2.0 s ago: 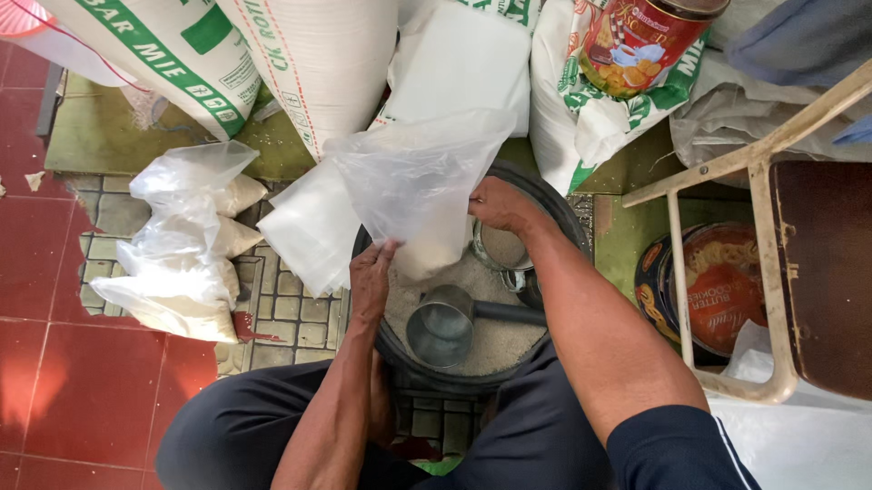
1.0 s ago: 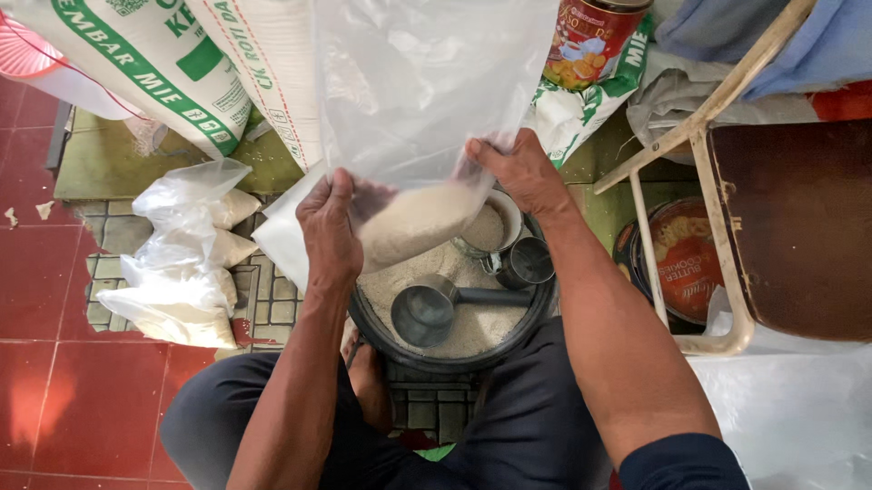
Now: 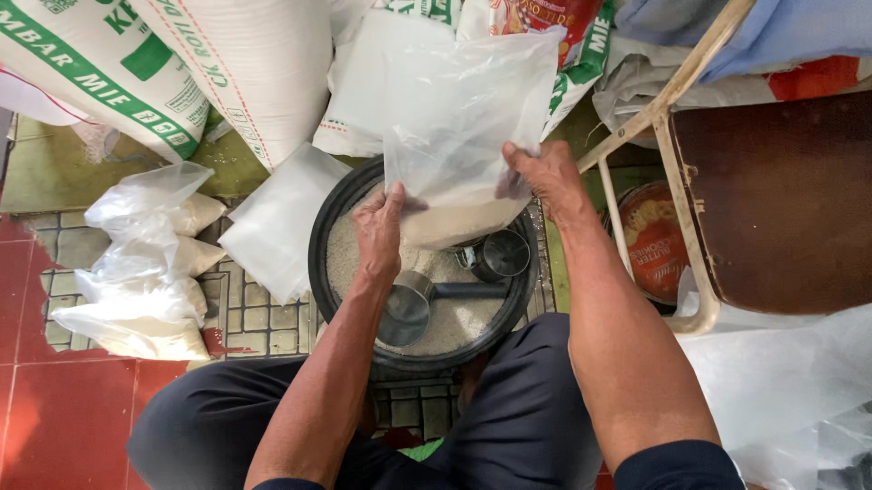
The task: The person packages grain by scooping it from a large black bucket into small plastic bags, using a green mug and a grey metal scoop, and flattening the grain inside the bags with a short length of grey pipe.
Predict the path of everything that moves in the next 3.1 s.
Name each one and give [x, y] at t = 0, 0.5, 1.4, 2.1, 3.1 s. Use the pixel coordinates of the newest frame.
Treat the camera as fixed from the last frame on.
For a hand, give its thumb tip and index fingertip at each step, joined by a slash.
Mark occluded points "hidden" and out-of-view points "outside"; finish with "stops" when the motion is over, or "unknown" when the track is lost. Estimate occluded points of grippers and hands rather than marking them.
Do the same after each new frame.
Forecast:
clear plastic bag of grain: [461, 170] [457, 193] [467, 198] [435, 209] [427, 172]
left hand: [400, 181]/[414, 199] [404, 200]/[405, 207] [431, 227]/[439, 222] [420, 183]/[415, 188] [373, 179]/[433, 169]
right hand: [491, 154]/[498, 173] [504, 162]/[519, 166] [485, 168]/[513, 157] [457, 186]/[466, 195] [446, 149]/[478, 169]

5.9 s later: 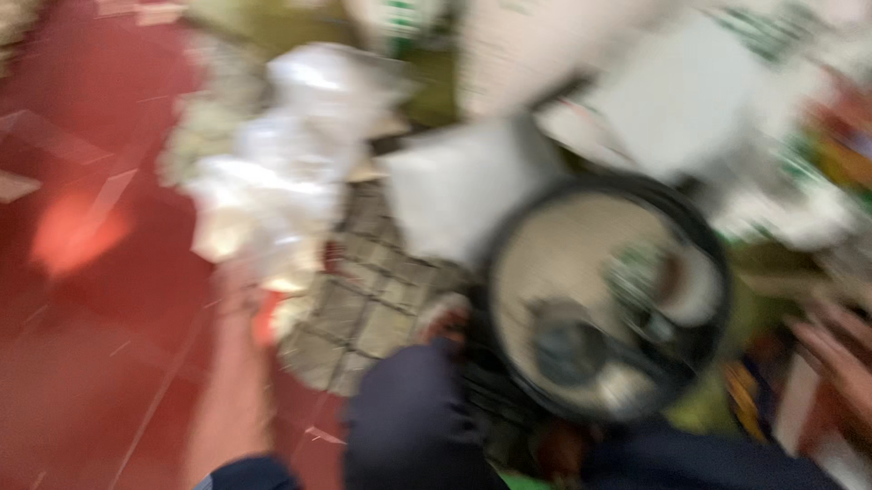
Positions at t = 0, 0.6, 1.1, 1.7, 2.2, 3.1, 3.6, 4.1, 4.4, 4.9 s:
clear plastic bag of grain: [245, 225] [287, 250] stops
green and white patterned mug: [654, 283] [654, 283] [654, 283] [658, 268] [651, 262] [679, 245] [626, 256] [608, 254] [614, 248] [743, 280]
large grey metal measuring cup: [567, 346] [556, 335] [609, 273] [653, 245] [598, 230] [570, 256] [572, 273] [555, 286] [557, 284] [603, 272]
left hand: [242, 248]/[247, 247] [552, 201]/[548, 158] [623, 203]/[597, 188] [606, 234]/[587, 239] [562, 250]/[561, 246] [522, 266]/[513, 273] [526, 274]/[517, 279] [509, 276]/[502, 278] [510, 263]/[505, 269] [552, 269]/[554, 257]

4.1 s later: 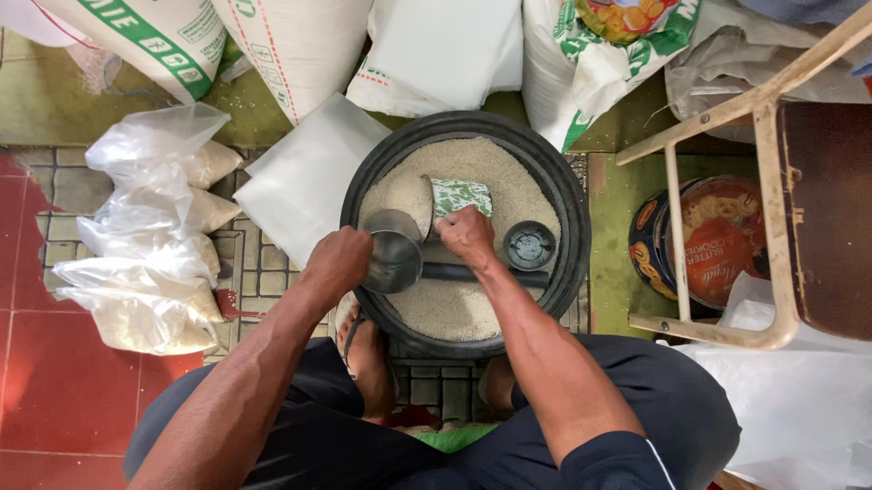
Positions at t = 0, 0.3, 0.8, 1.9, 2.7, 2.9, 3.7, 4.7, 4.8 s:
green and white patterned mug: [458, 201] [453, 198] [520, 193] [579, 174] [584, 177] [579, 173] [561, 204] [493, 238] [495, 239]
large grey metal measuring cup: [388, 255] [380, 255] [430, 225] [477, 202] [477, 202] [477, 202] [477, 202] hidden hidden
small dark metal measuring cup: [529, 246] [529, 246] [529, 246] [529, 246] [535, 255] [494, 270] [433, 257] stops
left hand: [363, 260]/[357, 264] [354, 249]/[352, 256] [407, 236]/[406, 224] [471, 272]/[469, 259] [512, 263]/[506, 265] [462, 274]/[471, 286] [420, 274]/[410, 278] [418, 265]/[407, 259] [418, 264]/[407, 260]
right hand: [442, 224]/[442, 234] [469, 208]/[474, 215] [538, 201]/[557, 215] [594, 190]/[608, 207] [602, 193]/[609, 208] [598, 189]/[603, 205] [585, 209]/[596, 225] [509, 238]/[532, 259] [509, 234]/[529, 257]

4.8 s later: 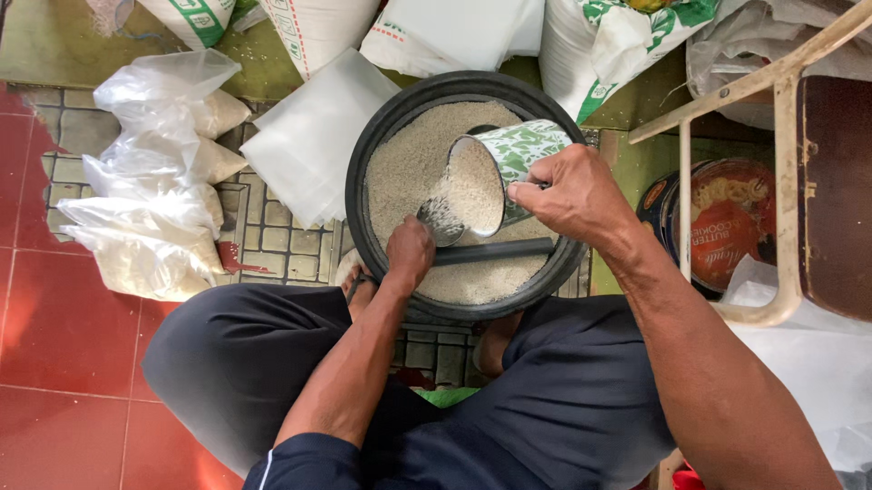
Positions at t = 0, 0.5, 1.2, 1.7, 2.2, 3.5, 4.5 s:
left hand: [421, 226]/[410, 223] [412, 214]/[415, 221] [415, 215]/[414, 211] [389, 162]/[397, 168] [222, 121]/[245, 154] [230, 136]/[240, 184] [310, 113]/[323, 138]
right hand: [517, 183]/[536, 206] [531, 183]/[552, 204] [522, 181]/[539, 208] [519, 178]/[537, 207] [514, 186]/[538, 214] [514, 182]/[541, 213] [494, 191]/[537, 210]

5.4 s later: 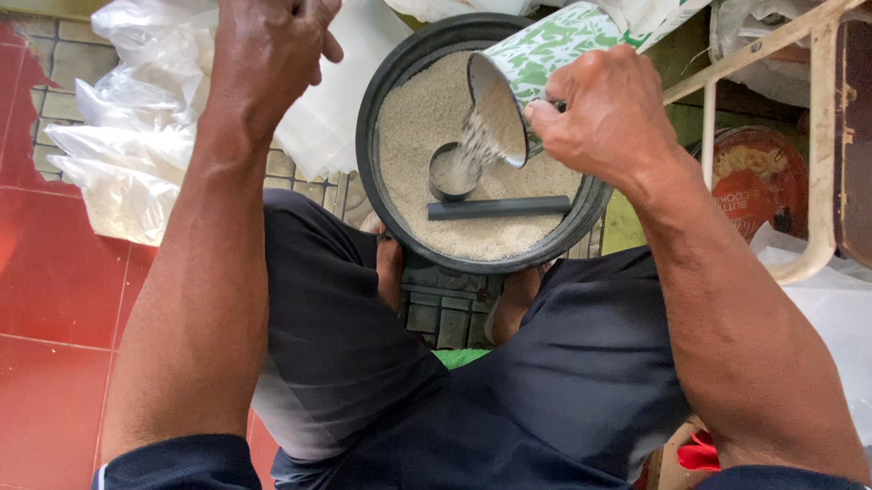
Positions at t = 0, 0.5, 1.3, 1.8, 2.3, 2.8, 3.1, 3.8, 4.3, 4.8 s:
green and white patterned mug: [541, 75] [549, 66] [547, 60] [533, 68] [559, 56] [550, 62] [537, 61] [551, 60] [522, 58] [517, 63]
left hand: outside outside/[333, 33] outside/[318, 45] outside/[313, 35] outside/[309, 55] outside/[290, 60] outside/[296, 61] outside/[301, 63] [303, 0]/[304, 64] outside/[305, 63]
right hand: [533, 98]/[580, 124] [526, 96]/[567, 124] [526, 99]/[567, 126] [512, 105]/[559, 125] [531, 104]/[570, 113] [521, 108]/[568, 129] [512, 113]/[553, 123] [527, 115]/[568, 133] [506, 122]/[539, 120] [506, 124]/[540, 126]

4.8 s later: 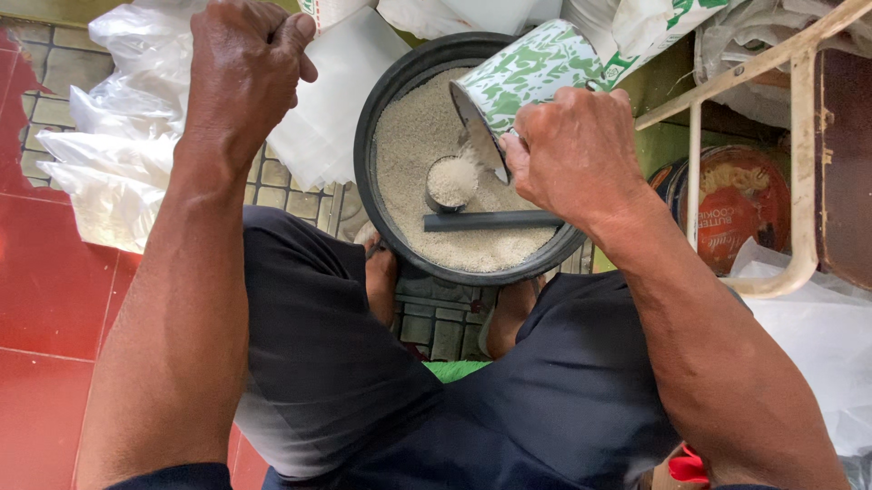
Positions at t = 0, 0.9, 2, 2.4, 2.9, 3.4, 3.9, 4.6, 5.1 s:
green and white patterned mug: [525, 87] [547, 90] [567, 142] [559, 134] stops
short grey pipe: [493, 219] [493, 219] [493, 219] [493, 219] [497, 218] [512, 168] [512, 162] [449, 191] [468, 157]
left hand: [313, 16]/[310, 79] [311, 19]/[311, 77] [377, 61]/[383, 83] [393, 53]/[399, 77] [386, 65]/[393, 78] [416, 80]/[425, 99] [508, 166]/[513, 129] [398, 167]/[398, 171] [425, 134]/[415, 132]
right hand: [504, 141]/[537, 143] [534, 123]/[567, 154] [574, 160]/[566, 177] [508, 217]/[512, 212] [476, 234]/[469, 227] [506, 197]/[495, 183] [489, 185]/[492, 168] [474, 229]/[475, 208] [489, 208]/[493, 190]

